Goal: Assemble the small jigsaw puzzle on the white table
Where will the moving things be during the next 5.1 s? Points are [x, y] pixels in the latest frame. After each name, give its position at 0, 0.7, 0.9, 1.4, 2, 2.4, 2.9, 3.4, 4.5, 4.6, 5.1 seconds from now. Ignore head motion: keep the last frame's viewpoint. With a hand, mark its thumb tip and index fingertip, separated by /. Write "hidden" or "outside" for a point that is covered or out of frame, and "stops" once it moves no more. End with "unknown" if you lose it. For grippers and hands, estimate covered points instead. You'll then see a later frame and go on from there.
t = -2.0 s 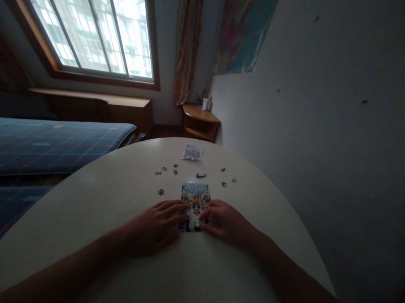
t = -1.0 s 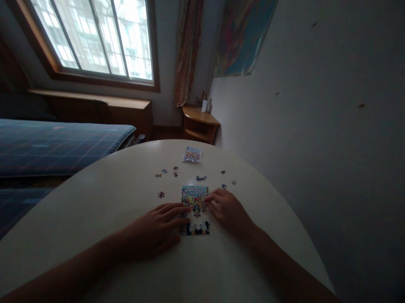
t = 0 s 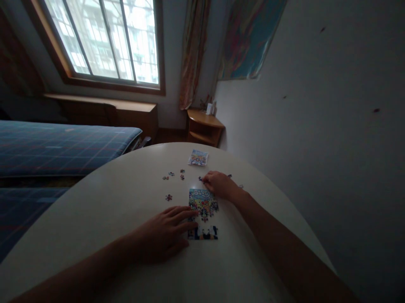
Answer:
light blue jigsaw piece: hidden [206, 180] [206, 180] [205, 180] [204, 219] [203, 224] [204, 225] [205, 229] stops
right hand: [206, 183]/[203, 183] [206, 185]/[204, 181] [206, 185]/[204, 181] [205, 183]/[203, 182] [205, 223]/[202, 221] [204, 228]/[201, 227] [206, 233]/[202, 228] [213, 242]/[206, 237] [212, 241]/[205, 236] [212, 240]/[205, 235] [212, 237]/[209, 234]

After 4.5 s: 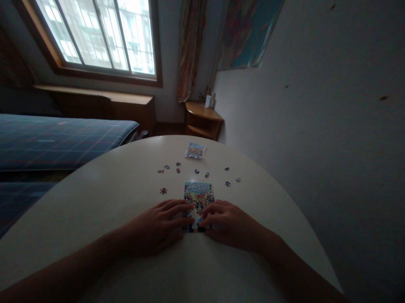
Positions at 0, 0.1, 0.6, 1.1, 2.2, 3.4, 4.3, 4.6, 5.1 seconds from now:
left hand: [179, 234]/[194, 224] [179, 234]/[194, 224] [179, 233]/[196, 222] [180, 229]/[195, 216] [177, 230]/[194, 217] [177, 226]/[194, 216] [170, 181]/[172, 174] [167, 164]/[165, 164] [167, 170]/[168, 169]
right hand: [207, 233]/[200, 228] [207, 233]/[200, 228] [207, 230]/[204, 227] [213, 205]/[209, 201] [214, 205]/[209, 201] [214, 212]/[209, 214] [214, 210]/[209, 208] stops

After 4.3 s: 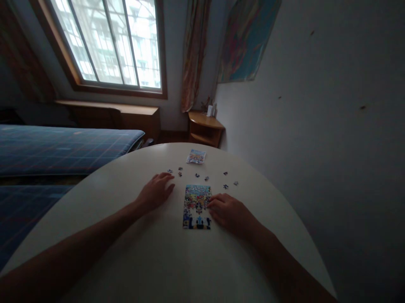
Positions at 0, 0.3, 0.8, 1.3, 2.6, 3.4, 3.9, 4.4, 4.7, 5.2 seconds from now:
blue and white jigsaw piece: [170, 172] [171, 171] [173, 174] [202, 208] [201, 212] stops
left hand: [173, 184]/[175, 178] [170, 169]/[168, 169] [171, 174]/[172, 174] [198, 207]/[200, 209] [197, 212]/[200, 214] [181, 229]/[194, 214] [182, 222]/[192, 210] [180, 223]/[189, 215] [180, 224]/[189, 216] [182, 221]/[189, 214]
right hand: [213, 211]/[208, 209] [212, 212]/[208, 209] [212, 213]/[208, 208] [209, 217]/[205, 209] [207, 221]/[202, 215] [208, 222]/[201, 217] [202, 225]/[198, 217] [203, 225]/[199, 218] [204, 227]/[198, 219] [200, 219]/[201, 221]

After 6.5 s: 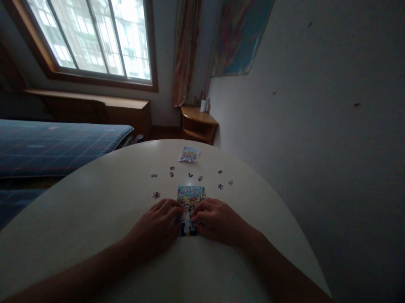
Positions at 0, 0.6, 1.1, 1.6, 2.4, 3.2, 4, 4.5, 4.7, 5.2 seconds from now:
pale multicolored jigsaw piece: [200, 178] [200, 178] [200, 178] [200, 178] [200, 178] [200, 178] [202, 178] [203, 181] [203, 182] [197, 208]
right hand: [196, 225]/[194, 224] [195, 226]/[193, 224] [195, 226]/[193, 224] [196, 225]/[193, 223] [196, 225]/[193, 223] [197, 223]/[193, 223] [204, 180]/[201, 179] [206, 182]/[205, 181] [206, 184]/[204, 183] [201, 210]/[197, 211]

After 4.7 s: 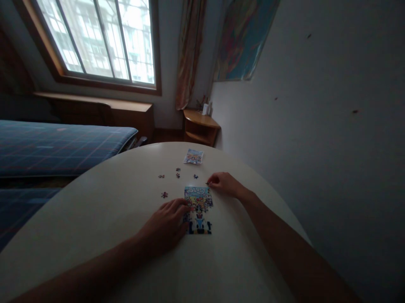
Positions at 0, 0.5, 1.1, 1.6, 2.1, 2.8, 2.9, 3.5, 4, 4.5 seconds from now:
pale multicolored jigsaw piece: [208, 183] [203, 208] [203, 209] [204, 211] [204, 213] hidden hidden hidden hidden hidden
brownish multicolored jigsaw piece: [178, 176] [178, 176] [178, 176] [178, 176] [178, 176] [178, 176] [178, 176] [174, 180] [196, 208] [195, 208]
left hand: [184, 222]/[191, 212] [183, 221]/[191, 212] [183, 222]/[195, 212] [182, 222]/[196, 212] [182, 223]/[195, 213] [175, 184]/[184, 179] [172, 174]/[183, 173] [172, 181]/[172, 182] [191, 208]/[193, 210] [192, 211]/[193, 214]
right hand: [210, 185]/[208, 184] [206, 210]/[203, 211] [206, 212]/[204, 212] [206, 215]/[202, 217] [207, 219]/[202, 218] [206, 216]/[204, 218] stops

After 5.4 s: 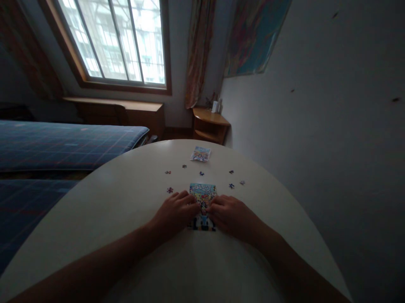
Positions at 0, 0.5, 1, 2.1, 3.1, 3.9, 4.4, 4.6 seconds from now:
left hand: [196, 211]/[196, 212] [195, 216]/[198, 213] [193, 216]/[202, 212] [185, 217]/[191, 219] [187, 219]/[197, 217] [193, 226]/[196, 223] [186, 199]/[190, 199] [169, 171]/[170, 168]
right hand: [210, 213]/[210, 216] [223, 205]/[211, 204] [209, 215]/[201, 210] [200, 230]/[195, 213] [205, 225]/[198, 217] [203, 226]/[197, 212] [201, 230]/[196, 213] [200, 227]/[197, 212]

